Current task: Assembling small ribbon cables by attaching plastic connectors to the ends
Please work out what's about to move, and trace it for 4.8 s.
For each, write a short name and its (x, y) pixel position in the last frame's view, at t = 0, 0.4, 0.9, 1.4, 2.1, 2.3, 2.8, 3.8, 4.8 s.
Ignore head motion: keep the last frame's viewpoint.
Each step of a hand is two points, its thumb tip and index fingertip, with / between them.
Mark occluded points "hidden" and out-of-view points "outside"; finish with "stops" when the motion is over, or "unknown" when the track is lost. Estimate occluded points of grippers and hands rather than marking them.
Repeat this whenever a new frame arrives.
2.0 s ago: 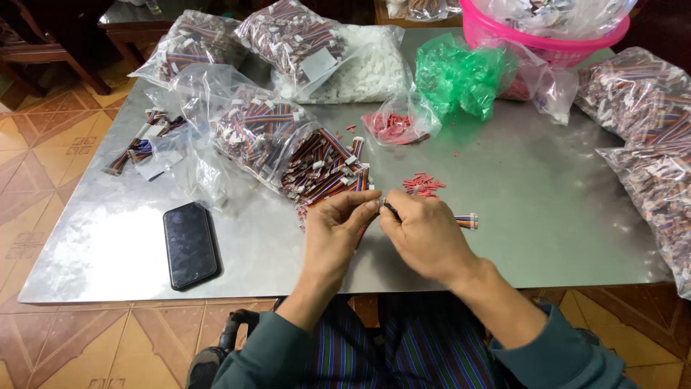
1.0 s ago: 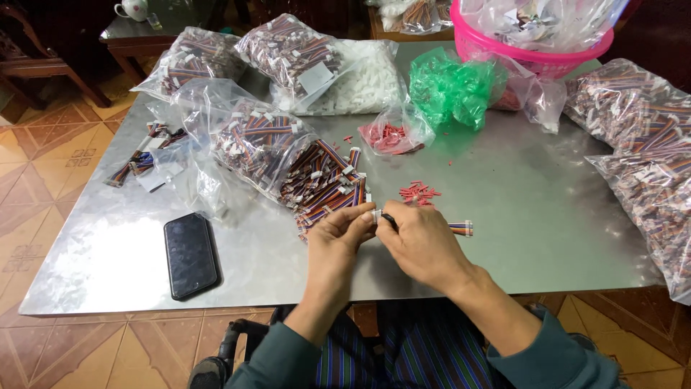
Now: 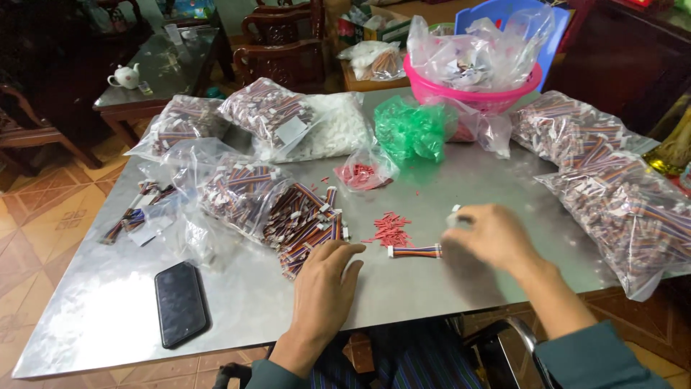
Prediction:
small black tool with white tip: (460, 218) (432, 241) (391, 249) (375, 245) (377, 241) (376, 245) (378, 248) (374, 254) (371, 258)
multicolored ribbon cable with white connectors: (449, 226) (488, 218) stops
multicolored ribbon cable with white connectors: (415, 252) (410, 257) (364, 245) (355, 253) (357, 253) (365, 268) (371, 277) (371, 280) (371, 286)
left hand: (359, 264)/(362, 249) (384, 269)/(381, 240) (342, 244)/(347, 239) (349, 254)/(351, 244) (348, 255)/(345, 239) (351, 256)/(349, 242) (355, 262)/(358, 252) (357, 269)/(359, 254) (360, 274)/(359, 261)
right hand: (444, 234)/(452, 230) (422, 260)/(430, 262) (384, 254)/(392, 254) (363, 257)/(368, 257) (356, 249)/(362, 262) (356, 265)/(367, 271) (362, 258)/(356, 265) (352, 264)/(362, 274) (352, 271)/(359, 277)

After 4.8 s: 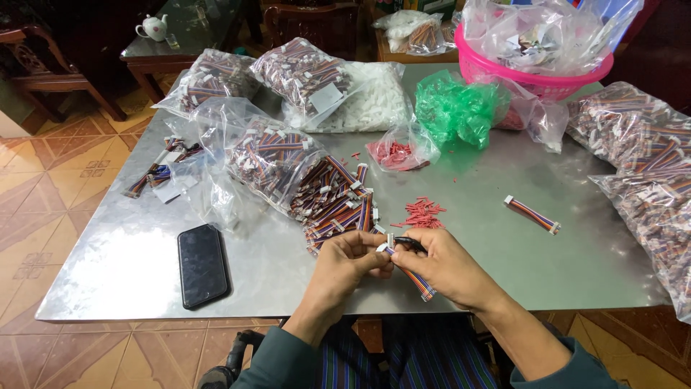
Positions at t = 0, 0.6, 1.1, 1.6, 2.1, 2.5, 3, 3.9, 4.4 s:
small black tool with white tip: (406, 242) (409, 235) (418, 241) (419, 243) (411, 243) (413, 244) (477, 202) (461, 218) (431, 232)
multicolored ribbon cable with white connectors: (409, 273) (394, 244) (397, 252) (410, 264) (404, 265) (394, 255) (389, 237) (375, 220) (399, 238)
left hand: (390, 257)/(388, 244) (375, 225)/(385, 239) (381, 245)/(384, 236) (384, 247)/(391, 242) (385, 246)/(389, 243) (384, 243)/(388, 240) (361, 230)/(362, 226) (363, 233)/(364, 226) (382, 243)/(387, 232)
right hand: (384, 253)/(391, 261) (400, 249)/(417, 256) (397, 254)/(402, 256) (399, 257)/(405, 264) (394, 255)/(398, 265) (393, 254)/(409, 267) (461, 212)/(461, 213) (440, 224)/(429, 214) (405, 241)/(401, 231)

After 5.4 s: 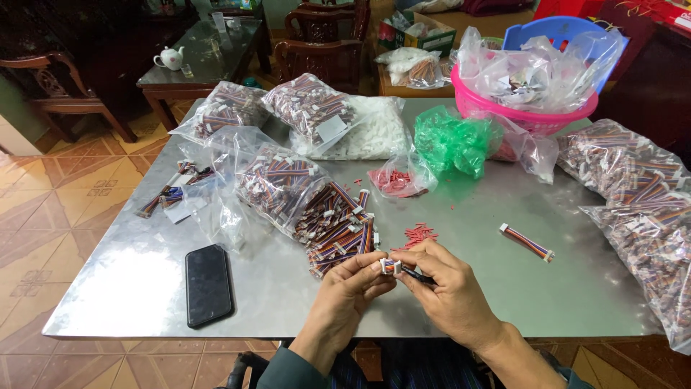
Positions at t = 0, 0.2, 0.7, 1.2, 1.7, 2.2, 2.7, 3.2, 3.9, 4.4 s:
small black tool with white tip: (416, 274) (409, 281) (414, 259) (401, 274) (403, 282) (520, 238) (454, 254) (454, 252) (462, 238) (434, 271)
multicolored ribbon cable with white connectors: (393, 267) (392, 270) (390, 259) (396, 269) (395, 278) (509, 250) (535, 254) stops
multicolored ribbon cable with white connectors: hidden hidden hidden hidden hidden hidden hidden hidden (380, 181) (407, 266)
left hand: (381, 265)/(387, 258) (384, 268)/(391, 259) (377, 262)/(380, 256) (389, 272)/(390, 265) (391, 280)/(391, 274) (385, 243)/(366, 214) (380, 247)/(370, 235) (373, 235)/(378, 227) (364, 195)/(373, 182) (391, 272)/(392, 259)
right hand: (395, 276)/(389, 253) (395, 280)/(386, 260) (396, 280)/(394, 261) (397, 276)/(407, 285) (402, 285)/(411, 292) (513, 251)/(520, 237) (446, 263)/(446, 261) (455, 258)/(450, 247) (455, 241)/(447, 233) (411, 272)/(404, 263)

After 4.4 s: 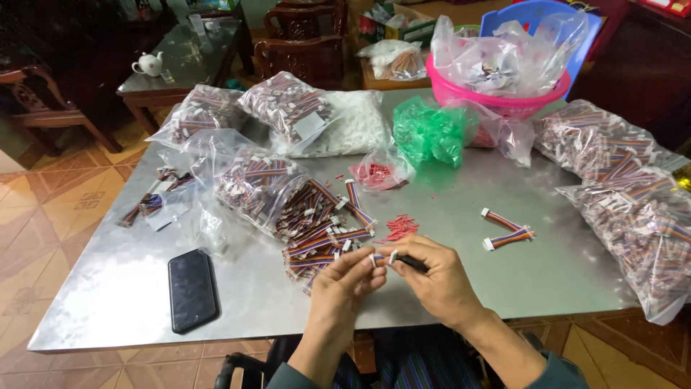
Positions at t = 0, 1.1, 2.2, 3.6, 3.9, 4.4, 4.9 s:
small black tool with white tip: (409, 260) (402, 262) (408, 248) (435, 236) (412, 255) (397, 267) (395, 260)
multicolored ribbon cable with white connectors: (383, 257) (386, 260) (394, 258) (493, 228) stops
multicolored ribbon cable with white connectors: hidden hidden hidden (372, 226) (382, 251) (379, 261) (381, 259)
left hand: (371, 264)/(372, 251) (375, 261)/(377, 252) (375, 261)/(377, 254) (341, 227)/(343, 214) (366, 255)/(367, 247) (374, 259)/(381, 250) (370, 259)/(374, 251)
right hand: (387, 262)/(379, 254) (395, 263)/(406, 273) (389, 278)/(401, 243) (416, 239)/(408, 227) (389, 255)/(383, 239) (378, 267)/(371, 251) (387, 260)/(402, 271)

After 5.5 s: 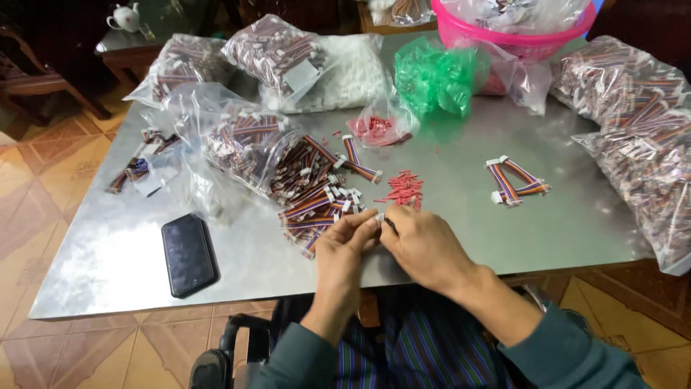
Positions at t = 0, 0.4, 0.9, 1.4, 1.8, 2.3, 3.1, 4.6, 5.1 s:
small black tool with white tip: (389, 221) (428, 199) (448, 193) (431, 180) (431, 183) (428, 191) (453, 185) (416, 234) (418, 232)
multicolored ribbon cable with white connectors: (380, 218) (409, 200) (513, 182) (513, 182) (513, 182) (513, 182) hidden hidden hidden
multicolored ribbon cable with white connectors: hidden hidden hidden hidden hidden (353, 134) (364, 190) (395, 224) (396, 225)
left hand: (376, 219)/(375, 212) (404, 205)/(402, 195) (349, 145)/(340, 145) (352, 141)/(346, 138) (351, 133)/(353, 122) (334, 131)/(340, 120) (342, 207)/(334, 196) (389, 224)/(393, 214) (389, 226)/(396, 213)
right hand: (381, 224)/(392, 229) (424, 207)/(423, 197) (432, 206)/(433, 198) (428, 187)/(423, 177) (427, 190)/(430, 182) (425, 198)/(417, 188) (437, 191)/(435, 191) (398, 232)/(390, 212) (395, 232)/(387, 210)

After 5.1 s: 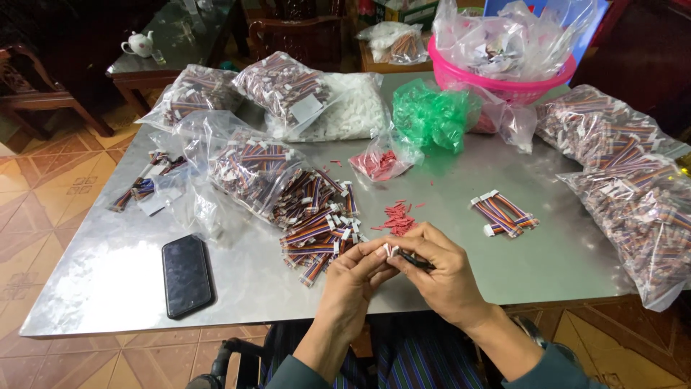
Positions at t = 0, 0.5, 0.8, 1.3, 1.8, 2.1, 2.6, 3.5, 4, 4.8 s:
small black tool with white tip: (412, 258) (410, 241) (408, 252) (410, 254) (416, 257) (471, 202) (422, 208) (458, 235) (415, 261) (410, 256)
multicolored ribbon cable with white connectors: (392, 251) (394, 245) (396, 252) (398, 253) (405, 257) (438, 243) (497, 217) stops
multicolored ribbon cable with white connectors: hidden hidden hidden hidden hidden hidden hidden (392, 234) (397, 253) (398, 255)
left hand: (385, 252)/(392, 240) (382, 248)/(384, 241) (389, 252)/(391, 245) (389, 254)/(390, 244) (394, 257)/(396, 250) (347, 246)/(348, 236) (301, 203)/(314, 193) (365, 230)/(368, 223) (389, 248)/(390, 239) (394, 252)/(395, 244)
right hand: (391, 258)/(384, 237) (395, 260)/(397, 238) (403, 253)/(417, 264) (403, 255)/(413, 266) (413, 267)/(413, 255) (461, 218)/(468, 199) (427, 213)/(427, 208) (436, 234)/(429, 226) (399, 254)/(393, 238) (407, 256)/(419, 267)

